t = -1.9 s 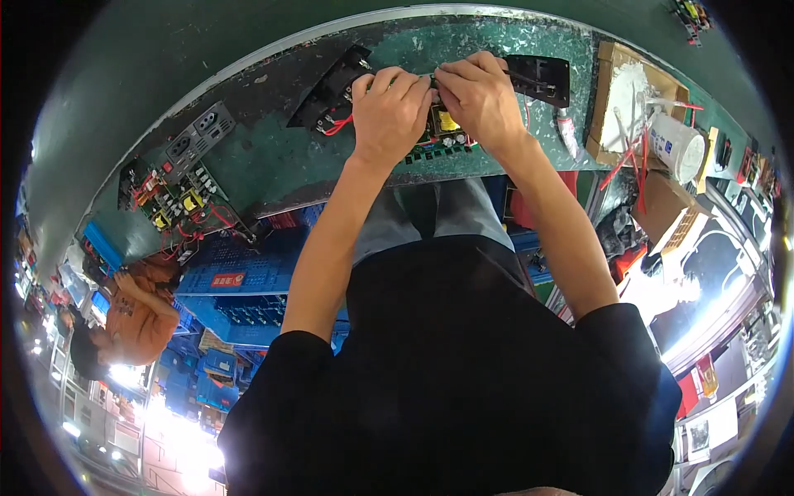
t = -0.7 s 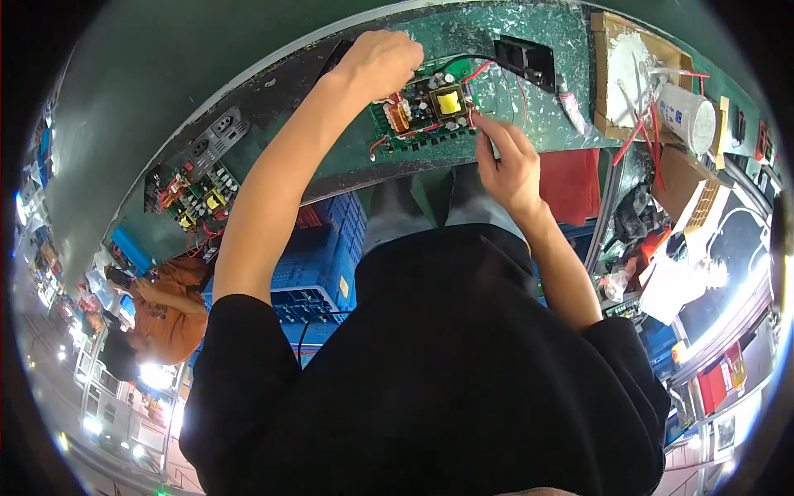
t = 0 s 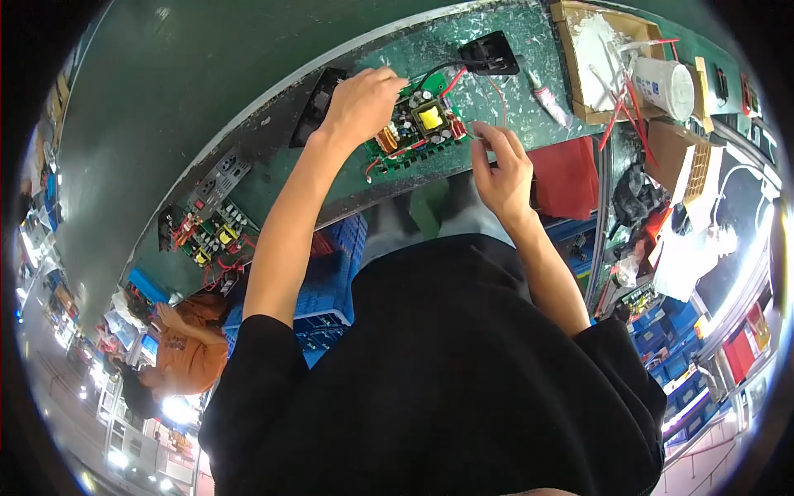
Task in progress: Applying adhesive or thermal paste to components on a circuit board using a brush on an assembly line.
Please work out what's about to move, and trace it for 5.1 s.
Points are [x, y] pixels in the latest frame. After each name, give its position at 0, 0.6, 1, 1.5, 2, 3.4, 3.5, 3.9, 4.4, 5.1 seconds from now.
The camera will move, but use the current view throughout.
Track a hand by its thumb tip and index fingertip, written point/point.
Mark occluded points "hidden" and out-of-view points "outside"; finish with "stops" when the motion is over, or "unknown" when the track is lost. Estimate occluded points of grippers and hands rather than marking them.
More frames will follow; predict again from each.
green circuit board with wired black panels: hidden hidden hidden hidden hidden outside outside outside outside [511, 15]
red-handled brush: [638, 124] [638, 124] [638, 124] [638, 124] [638, 124] [655, 99] [653, 99] [657, 100] [653, 101] [645, 103]
left hand: [394, 89]/[403, 80] [407, 107]/[408, 86] [407, 104]/[410, 89] [400, 102]/[402, 88] [459, 61]/[446, 41] outside outside [520, 58]/[506, 42] [540, 57]/[513, 31] [543, 106]/[529, 80]
right hand: [480, 142]/[479, 125] [425, 106]/[417, 80] [427, 103]/[418, 85] [421, 109]/[413, 94] [626, 142]/[616, 144] [665, 103]/[663, 104] [663, 103]/[660, 104] [664, 102]/[661, 103] [661, 106]/[656, 105] [656, 109]/[651, 109]

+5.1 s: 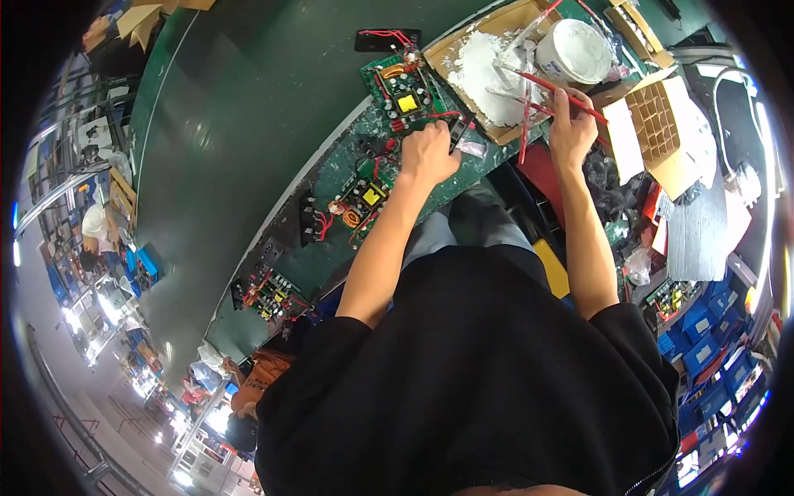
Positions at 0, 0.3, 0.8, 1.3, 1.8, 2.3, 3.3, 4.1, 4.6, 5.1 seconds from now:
red-handled brush: [557, 92] [562, 97] [464, 29] [368, 121] [372, 123] [375, 125] [385, 110] [399, 101] [405, 104] [419, 46]
left hand: [460, 151]/[440, 135] [458, 167]/[447, 164] [407, 159]/[354, 147] [430, 191]/[407, 170] [432, 199]/[417, 182] [432, 199]/[420, 187] [431, 203]/[426, 196] [432, 202]/[426, 196] [432, 202]/[427, 196] [422, 188]/[410, 177]
right hand: [564, 92]/[567, 94] [563, 93]/[568, 95] [491, 20]/[481, 19] [359, 95]/[366, 95] [357, 98]/[366, 98] [358, 101]/[364, 99] [367, 86]/[369, 86] [374, 78]/[381, 78] [378, 78]/[384, 77] [415, 39]/[413, 43]

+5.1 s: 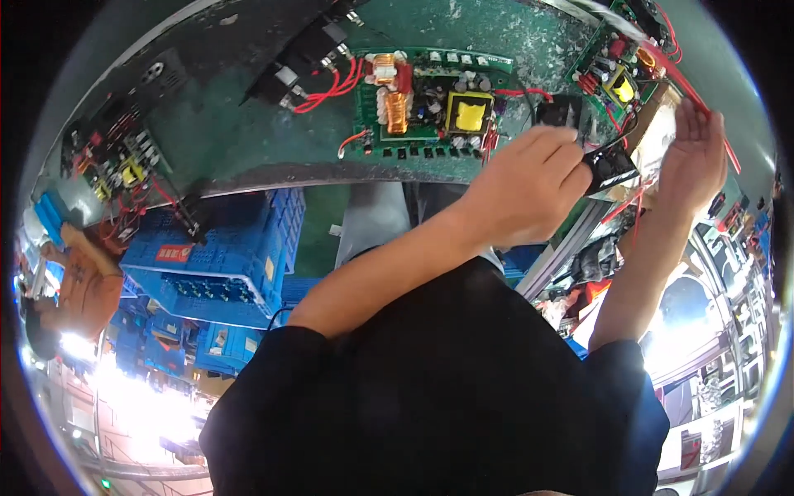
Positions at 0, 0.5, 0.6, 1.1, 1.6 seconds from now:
red-handled brush: [676, 74] [642, 201] [653, 188] [632, 163] [650, 223]
left hand: [569, 191]/[580, 172] [664, 81]/[618, 16] [579, 47]/[562, 21] [408, 140]/[403, 117] [407, 127]/[400, 110]
right hand: [721, 122]/[708, 104] [675, 240]/[672, 218] [654, 224]/[650, 207] [638, 193]/[637, 185] [603, 226]/[600, 216]

